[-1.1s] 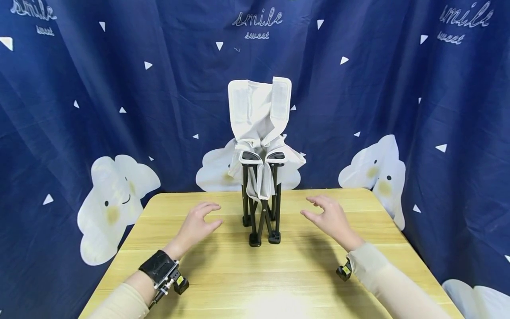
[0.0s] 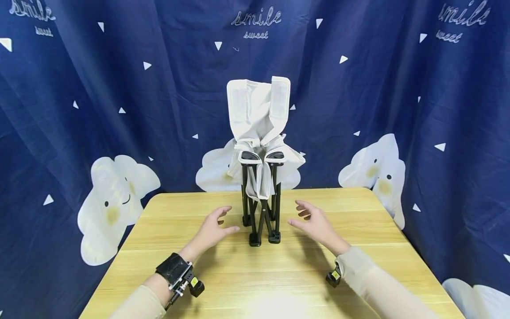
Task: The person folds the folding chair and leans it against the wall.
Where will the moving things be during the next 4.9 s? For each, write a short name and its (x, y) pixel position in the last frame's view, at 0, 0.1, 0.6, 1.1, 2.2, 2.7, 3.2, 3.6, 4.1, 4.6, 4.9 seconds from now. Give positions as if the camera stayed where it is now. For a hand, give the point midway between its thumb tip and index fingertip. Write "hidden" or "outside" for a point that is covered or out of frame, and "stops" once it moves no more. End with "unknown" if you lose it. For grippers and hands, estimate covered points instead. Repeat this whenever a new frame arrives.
white fabric folding chair with black legs: (261, 159) (261, 159) (261, 159) (261, 159) (261, 159) (261, 159) (262, 159) (262, 156) (262, 153) (264, 150) (265, 148)
left hand: (233, 218) (235, 219) (243, 221) (247, 223) (253, 227) (257, 229) (257, 228) (257, 226) (258, 221) (260, 217) (261, 214)
right hand: (291, 211) (290, 211) (282, 216) (278, 217) (270, 223) (270, 223) (270, 222) (269, 219) (269, 215) (270, 212) (270, 210)

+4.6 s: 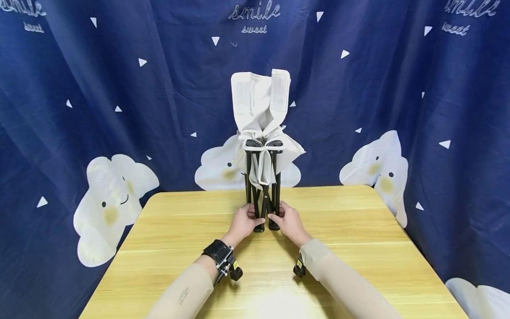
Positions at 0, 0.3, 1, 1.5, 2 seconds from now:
left hand: (260, 216) (261, 214) (261, 206) (261, 203) (259, 199)
right hand: (270, 211) (270, 209) (269, 203) (269, 200) (269, 196)

